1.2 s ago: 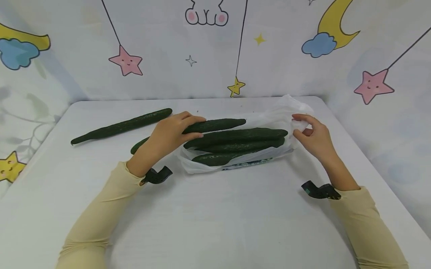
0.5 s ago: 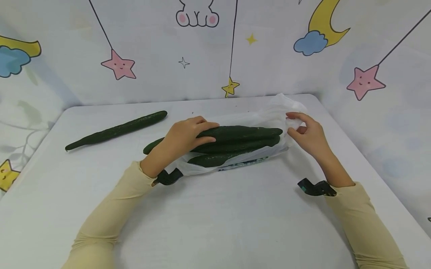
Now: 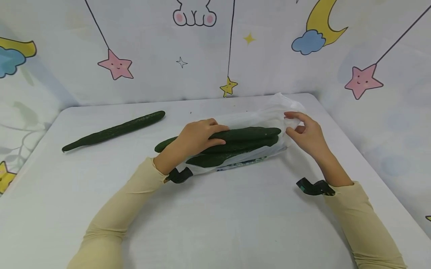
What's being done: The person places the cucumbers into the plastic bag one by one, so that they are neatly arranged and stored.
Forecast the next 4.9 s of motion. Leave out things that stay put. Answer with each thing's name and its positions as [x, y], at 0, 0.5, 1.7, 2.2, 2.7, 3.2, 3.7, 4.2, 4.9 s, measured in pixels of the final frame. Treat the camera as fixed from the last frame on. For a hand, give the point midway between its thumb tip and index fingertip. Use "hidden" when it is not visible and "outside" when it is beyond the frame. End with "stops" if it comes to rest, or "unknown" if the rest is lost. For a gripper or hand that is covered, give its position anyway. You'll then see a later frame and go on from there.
dark green cucumber: [211, 139] [222, 141] [229, 146] stops
left hand: [228, 137] [239, 142] [242, 146] [230, 148] [212, 140] [183, 127] [160, 127] [143, 126] [136, 124]

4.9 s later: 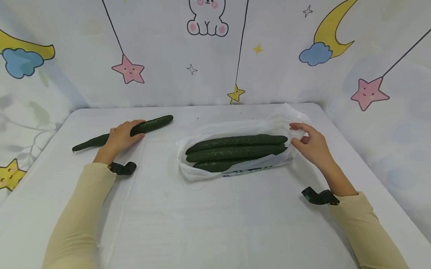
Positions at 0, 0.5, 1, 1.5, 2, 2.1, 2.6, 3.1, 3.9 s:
long cucumber with tapered end: [123, 134] [126, 134] [135, 131] [142, 126] [162, 125] [166, 126] [191, 131] [212, 136] [235, 140]
left hand: [145, 127] [145, 127] [153, 125] [165, 122] [186, 124] [190, 125] [214, 132] [233, 137] [255, 140]

